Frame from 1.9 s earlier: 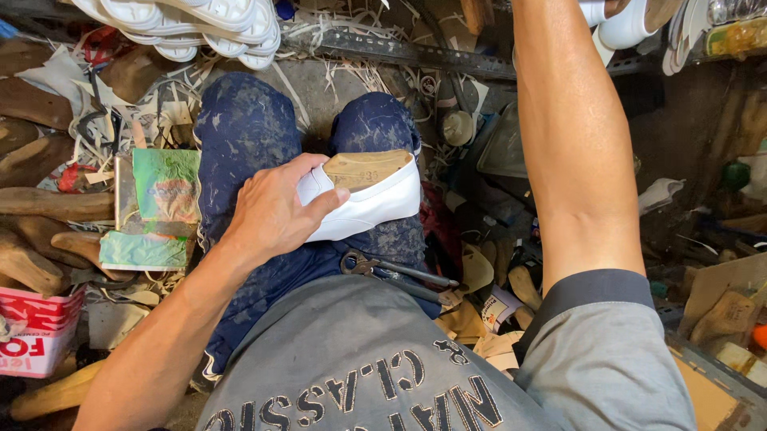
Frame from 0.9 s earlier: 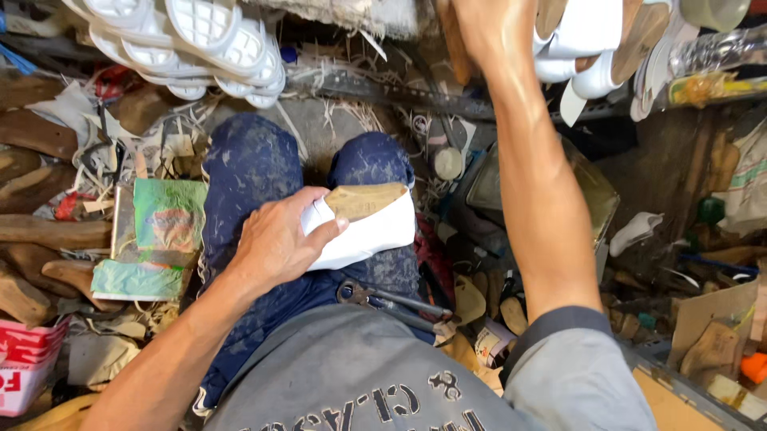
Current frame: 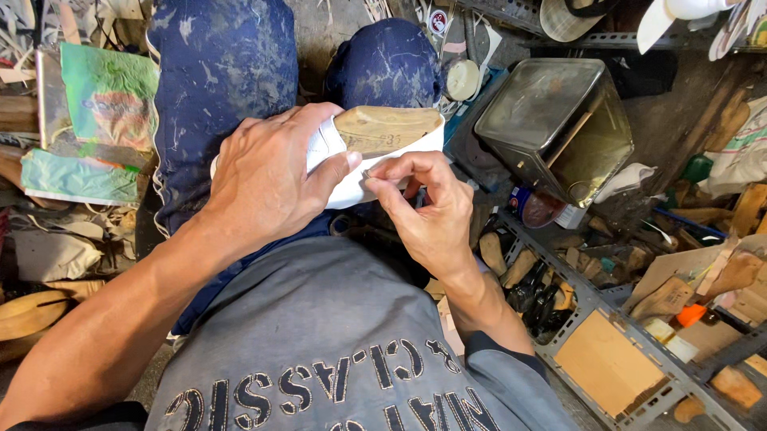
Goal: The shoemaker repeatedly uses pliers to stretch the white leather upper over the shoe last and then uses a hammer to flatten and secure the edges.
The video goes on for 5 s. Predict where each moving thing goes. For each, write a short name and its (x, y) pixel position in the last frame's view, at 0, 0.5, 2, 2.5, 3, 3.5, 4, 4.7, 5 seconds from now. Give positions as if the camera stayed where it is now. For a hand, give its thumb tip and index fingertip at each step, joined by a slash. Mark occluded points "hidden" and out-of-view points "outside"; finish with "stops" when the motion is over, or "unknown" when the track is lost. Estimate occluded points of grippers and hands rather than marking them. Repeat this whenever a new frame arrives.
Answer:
cobbler's hammer with wooden handle: hidden hidden hidden (535, 111) (471, 202) (458, 205) (438, 198) hidden hidden
small metal tack: (366, 175) (363, 174) (357, 161) (357, 161) (357, 161) (357, 161) (357, 161) (357, 161) hidden
left hand: (352, 163)/(336, 117) (354, 166)/(338, 124) (350, 155)/(332, 103) (351, 149)/(331, 100) (349, 151)/(338, 109) (346, 148)/(335, 109) (347, 148)/(335, 111) (305, 200)/(332, 142) (282, 196)/(312, 142)

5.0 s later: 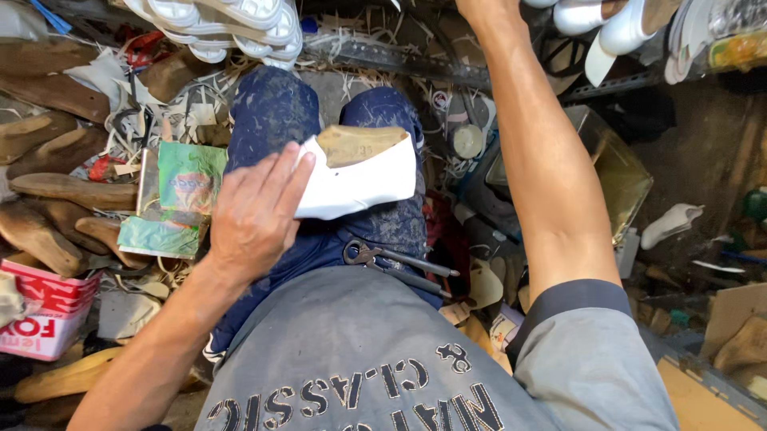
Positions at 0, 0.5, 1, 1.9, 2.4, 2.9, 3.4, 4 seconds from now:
white leather shoe on wooden last: (339, 175) (336, 130) (354, 141) (352, 144) (354, 143) (358, 146) (362, 139) (361, 130)
dark metal lasting pliers: (391, 262) (389, 259) (388, 212) (384, 199) (386, 192) (392, 196) (390, 187) (387, 181)
left hand: (292, 206)/(309, 161) (326, 152)/(325, 107) (344, 157)/(346, 114) (344, 153)/(344, 125) (345, 173)/(347, 124) (350, 176)/(356, 135) (358, 168)/(355, 126) (352, 162)/(353, 113)

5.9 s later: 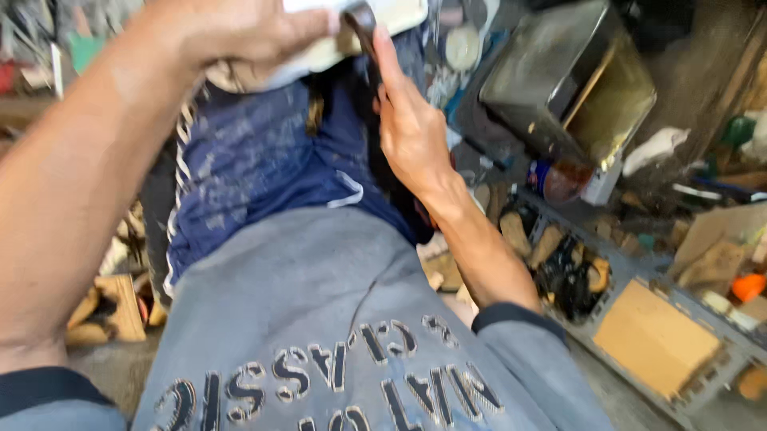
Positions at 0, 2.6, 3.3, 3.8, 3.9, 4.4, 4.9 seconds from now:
white leather shoe on wooden last: hidden (324, 29) (343, 11) (345, 41) (341, 38) (317, 26) (312, 37)
dark metal lasting pliers: (372, 50) (439, 32) (421, 106) (393, 192) stops
cobbler's hammer with wooden handle: hidden hidden hidden hidden hidden outside (426, 65)
right hand: (394, 95)/(394, 46) (424, 69)/(434, 34) (414, 144)/(423, 102) outside outside outside (385, 88)/(371, 39)

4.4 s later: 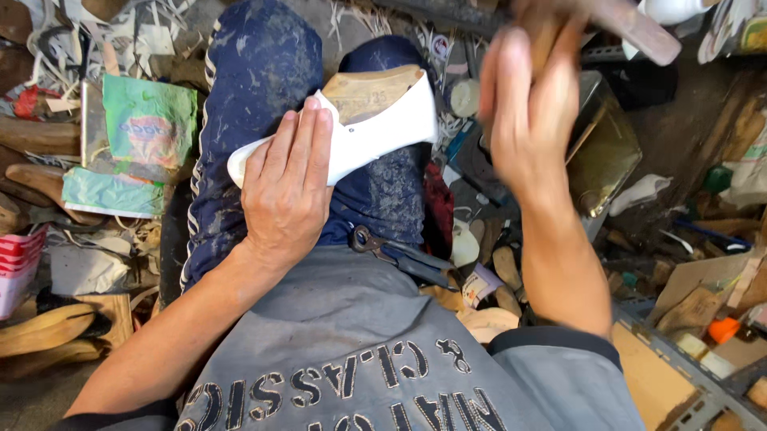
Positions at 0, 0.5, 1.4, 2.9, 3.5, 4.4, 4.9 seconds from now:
white leather shoe on wooden last: (350, 128) (346, 140) (354, 135) (354, 122) (353, 121) (374, 130) (367, 126)
cobbler's hammer with wooden handle: (575, 18) (445, 179) (458, 159) (462, 168) (559, 141) (580, 43) hidden
left hand: (315, 161)/(323, 119) (313, 161)/(314, 132) (327, 155)/(317, 119) (319, 174)/(315, 97) (322, 167)/(312, 95) (346, 168)/(328, 120) (334, 172)/(322, 109)
right hand: (511, 41)/(504, 43) (408, 193)/(399, 153) (442, 179)/(436, 150) (438, 180)/(424, 149) (517, 158)/(506, 154) (543, 56)/(544, 89) unknown

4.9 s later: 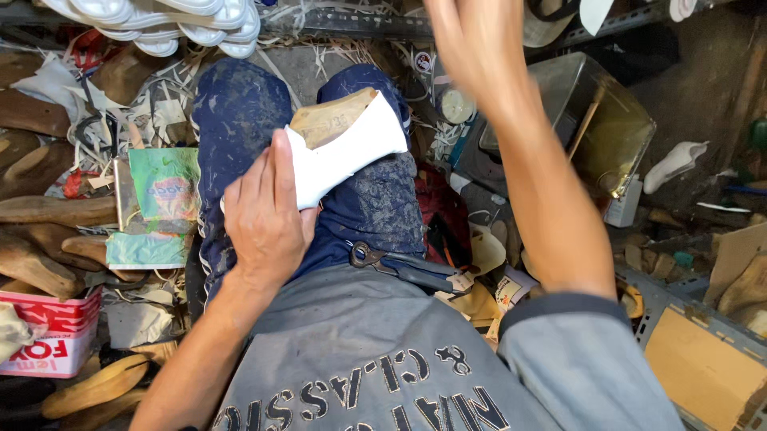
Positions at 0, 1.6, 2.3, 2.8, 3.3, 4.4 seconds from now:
white leather shoe on wooden last: (330, 150) (324, 174) (324, 163) (323, 156) (324, 150) (332, 145)
dark metal lasting pliers: (395, 263) (347, 187) (355, 168) (355, 187) (356, 175) (376, 169)
left hand: (312, 197)/(280, 143) (293, 190)/(292, 159) unknown

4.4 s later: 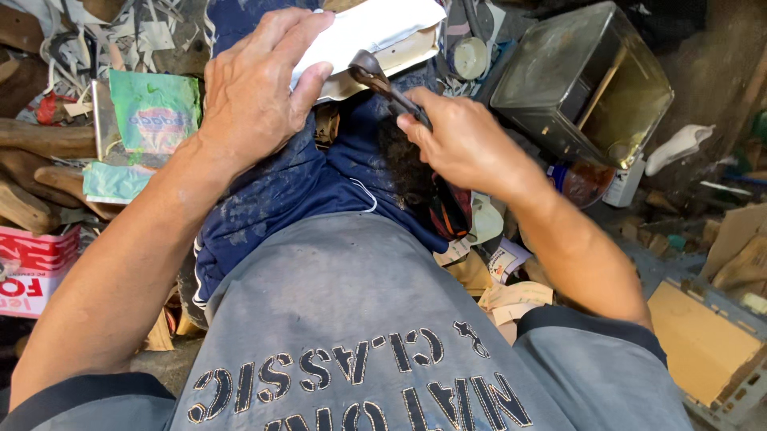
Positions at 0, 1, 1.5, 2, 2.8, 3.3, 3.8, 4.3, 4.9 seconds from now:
white leather shoe on wooden last: (350, 48) (362, 50) (361, 52) (332, 40) (333, 51) (337, 57) (341, 54) (340, 56) (343, 44)
dark metal lasting pliers: (393, 93) (392, 122) (392, 191) stops
cobbler's hammer with wooden handle: hidden hidden hidden hidden outside (363, 54) (384, 63) (390, 125) (475, 110)
left hand: (324, 70)/(325, 19) (352, 94)/(342, 31) (352, 62)/outside (322, 53)/(305, 25) (339, 68)/(306, 32) (350, 82)/(311, 36) (356, 114)/(306, 52) (370, 131)/(310, 49) (342, 143)/(284, 10)
right hand: (403, 124)/(411, 127) (398, 144)/(409, 147) (424, 166)/(412, 119) unknown

